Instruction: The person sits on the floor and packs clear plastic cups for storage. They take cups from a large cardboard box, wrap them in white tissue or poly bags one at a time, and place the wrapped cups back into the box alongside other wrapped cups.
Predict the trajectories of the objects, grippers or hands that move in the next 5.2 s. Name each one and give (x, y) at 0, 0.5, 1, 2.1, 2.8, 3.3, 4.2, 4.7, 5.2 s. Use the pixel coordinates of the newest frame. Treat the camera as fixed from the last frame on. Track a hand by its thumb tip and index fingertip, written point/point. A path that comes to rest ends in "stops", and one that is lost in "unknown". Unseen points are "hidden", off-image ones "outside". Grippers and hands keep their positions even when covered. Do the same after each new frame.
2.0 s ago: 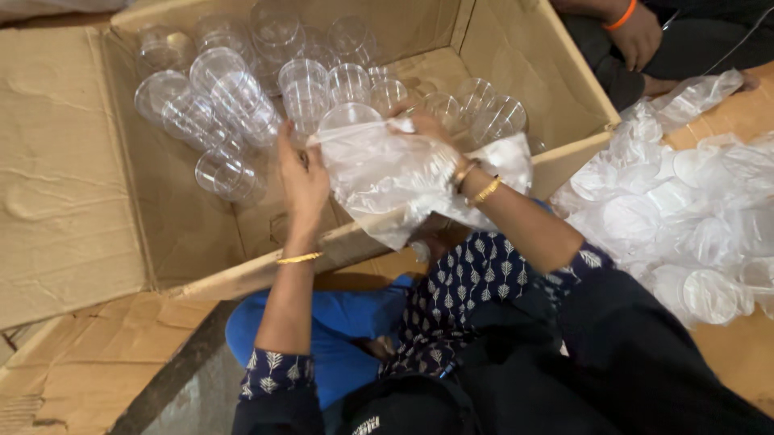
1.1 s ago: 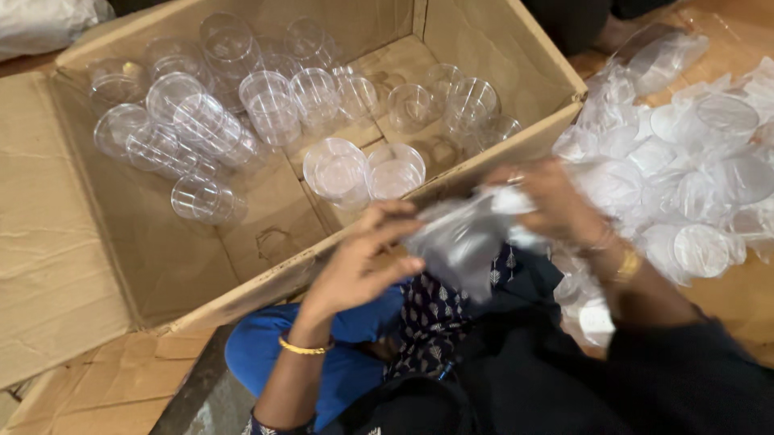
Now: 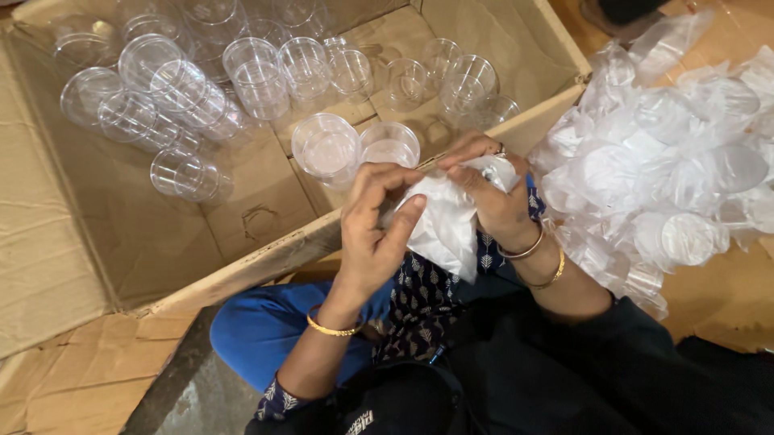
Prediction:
bunch of thin white poly bags: (447, 217) (440, 221) (443, 221) (533, 119) (466, 130) (616, 156) (449, 209) (459, 193) (461, 182)
clear plastic cup: (388, 149) (388, 149) (388, 149) (392, 151) (414, 181) (525, 194) hidden hidden hidden
translucent poly bag: hidden hidden hidden (428, 184) (449, 245) (543, 191) hidden hidden hidden
left hand: (427, 199)/(418, 169) (432, 204)/(415, 185) (435, 220)/(433, 212) (366, 167)/(361, 172) (366, 176)/(398, 149) (455, 232)/(462, 192) (430, 191)/(423, 189) (446, 171)/(430, 166) (448, 159)/(436, 143)
right hand: (448, 172)/(448, 168) (439, 171)/(446, 170) (441, 158)/(443, 170) (421, 131)/(417, 124) (442, 122)/(439, 122) (617, 149)/(601, 140) (450, 165)/(465, 161) (451, 152)/(470, 138) (462, 126)/(472, 124)

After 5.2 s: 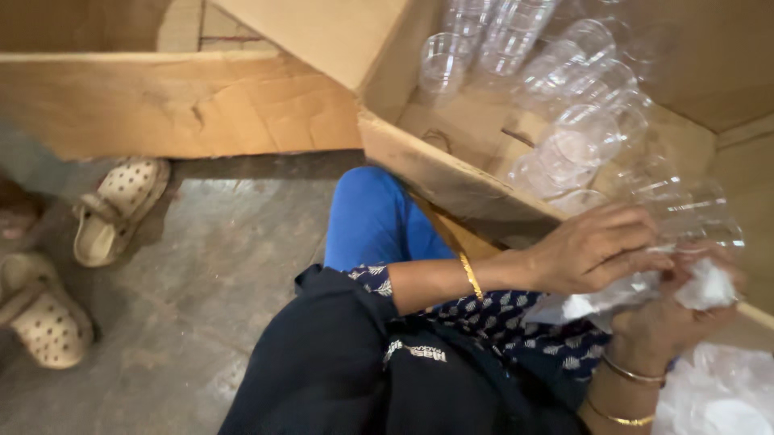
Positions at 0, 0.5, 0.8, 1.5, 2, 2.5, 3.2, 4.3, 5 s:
bunch of thin white poly bags: (629, 292) (626, 287) (621, 288) (592, 288) (579, 276) (562, 274) (614, 267) (631, 325) outside
clear plastic cup: (587, 135) (587, 135) (587, 135) (587, 135) (587, 135) (587, 135) (587, 135) (562, 319) hidden
translucent poly bag: hidden hidden hidden hidden hidden hidden (527, 236) (553, 318) hidden
left hand: (654, 269)/(659, 249) (659, 248)/(668, 240) (657, 250)/(660, 248) (610, 246)/(601, 245) (587, 232)/(580, 230) (588, 251)/(585, 250) (518, 148)/(526, 134) (549, 322)/(593, 316) (620, 209)/(630, 198)
right hand: (681, 260)/(694, 268) (691, 246)/(707, 248) (699, 248)/(700, 241) (648, 254)/(662, 255) (618, 252)/(647, 244) (632, 251)/(608, 242) (619, 213)/(624, 208) (647, 285)/(651, 277) outside

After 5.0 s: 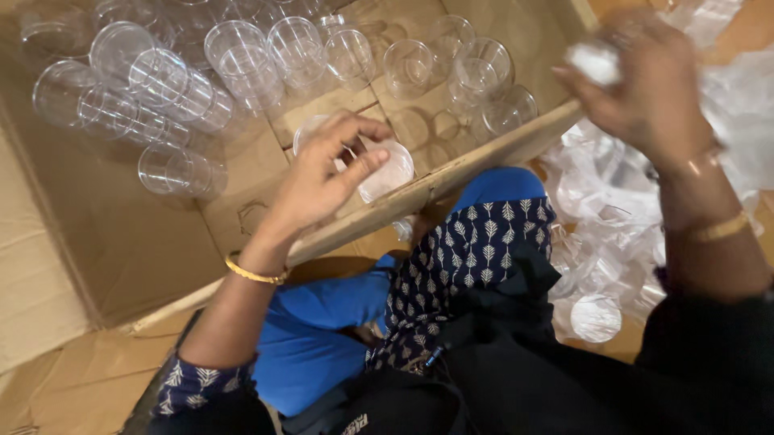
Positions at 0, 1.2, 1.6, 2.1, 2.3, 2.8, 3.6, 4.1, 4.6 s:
bunch of thin white poly bags: (599, 66) (534, 89) (627, 46) (531, 67) (482, 48) (512, 55) (586, 78) (527, 63) (503, 77)
clear plastic cup: (481, 70) (481, 70) (482, 90) (409, 69) (323, 121) (326, 148) stops
clear plastic cup: (508, 111) (508, 111) hidden hidden hidden hidden (494, 90) (460, 73) (429, 145)
left hand: (381, 155)/(382, 136) (276, 97)/(270, 88) (277, 99)/(271, 89) unknown
right hand: (567, 77)/(601, 50) (409, 176)/(402, 124) (504, 130)/(521, 87) (441, 88)/(443, 44) (348, 125)/(378, 74) (389, 76)/(417, 53) (505, 147)/(520, 117) (455, 83)/(462, 16) (424, 67)/(456, 34)

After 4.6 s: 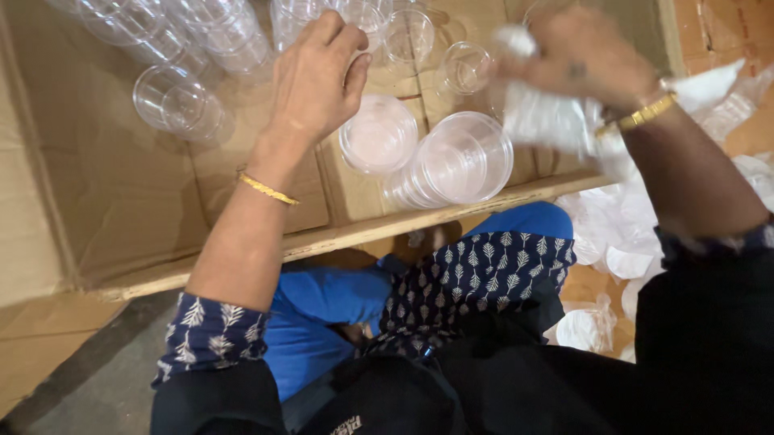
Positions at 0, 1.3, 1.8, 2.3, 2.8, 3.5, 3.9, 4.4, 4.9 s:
bunch of thin white poly bags: (562, 115) (565, 70) (548, 268) (538, 433) (452, 275) (454, 281) (450, 283) (533, 260) (541, 130)
clear plastic cup: hidden hidden hidden hidden (471, 149) (471, 149) (471, 149) (471, 149) (466, 123)
clear plastic cup: hidden (406, 97) (385, 125) stops
translucent poly bag: hidden hidden hidden hidden hidden hidden hidden (465, 283) (503, 202)
left hand: (362, 61)/(359, 51) (350, 12)/(342, 5) outside (322, 68)/(323, 58) (441, 247)/(436, 234) (448, 251)/(441, 238) (459, 261)/(450, 245) (413, 227)/(410, 239) (433, 143)/(412, 116)
right hand: (491, 80)/(526, 56) (413, 144)/(420, 49) (520, 266)/(465, 194) outside (467, 224)/(463, 202) (459, 222)/(474, 217) (470, 204)/(465, 207) (539, 222)/(542, 225) (525, 123)/(521, 125)

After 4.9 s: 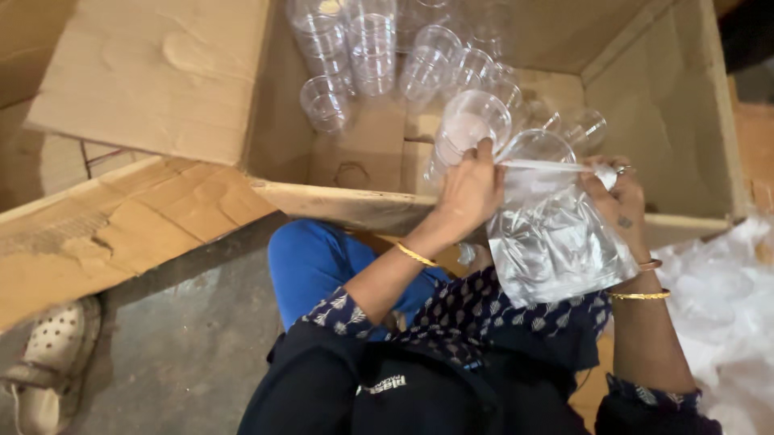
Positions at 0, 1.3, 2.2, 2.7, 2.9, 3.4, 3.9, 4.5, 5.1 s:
bunch of thin white poly bags: (601, 187) hidden (666, 330) (646, 335) (527, 290) (528, 266) (513, 263) (509, 269) (534, 269)
clear plastic cup: (535, 163) (606, 185) (604, 323) hidden hidden hidden hidden hidden hidden
translucent poly bag: (554, 239) (594, 286) (599, 328) hidden hidden hidden hidden hidden hidden
left hand: (503, 169)/(491, 145) (562, 198)/(551, 159) (530, 291)/(545, 274) (529, 271)/(538, 257) (514, 268)/(528, 242) (529, 242)/(527, 229) (516, 230)/(515, 218) (524, 246)/(519, 227) (508, 260)/(506, 260)

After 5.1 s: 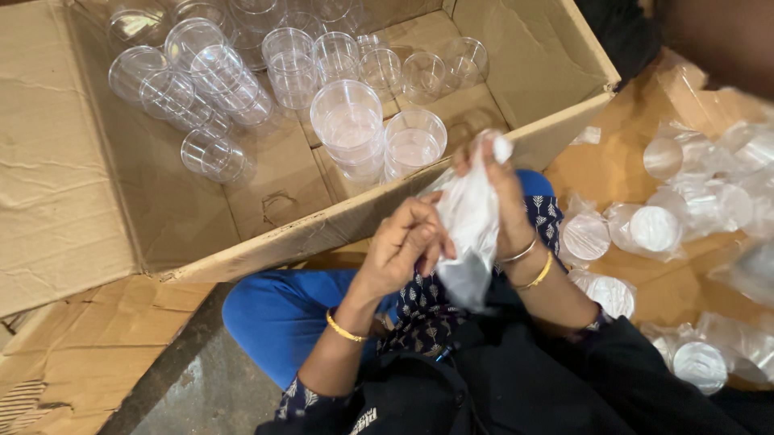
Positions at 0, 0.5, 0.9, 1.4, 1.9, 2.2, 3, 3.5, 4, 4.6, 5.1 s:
bunch of thin white poly bags: (469, 217) (452, 219) (480, 213) (467, 176) (466, 142) (531, 159) (593, 193) (643, 222) (474, 224) stops
clear plastic cup: (346, 115) (346, 115) (346, 115) (345, 119) (369, 156) (396, 176) (519, 229) hidden hidden hidden hidden
translucent poly bag: hidden hidden (416, 243) (378, 166) (412, 240) (438, 237) (524, 240) hidden hidden hidden hidden
left hand: (441, 223)/(442, 223) (434, 215)/(434, 197) (345, 197)/(347, 199) (313, 123)/(297, 107) (324, 150)/(332, 134) (346, 170)/(359, 141) (468, 236)/(475, 207) (461, 211)/(463, 185) (450, 195)/(447, 192) (458, 193)/(453, 184) (459, 201)/(448, 183)
right hand: (489, 146)/(479, 156) (476, 154)/(460, 161) (477, 180)/(476, 171) (381, 113)/(385, 117) (409, 128)/(399, 106) (433, 141)/(417, 113) (579, 189)/(577, 180) (651, 185)/(666, 162) (472, 180)/(480, 178) (469, 188)/(473, 182) (473, 186)/(479, 185)

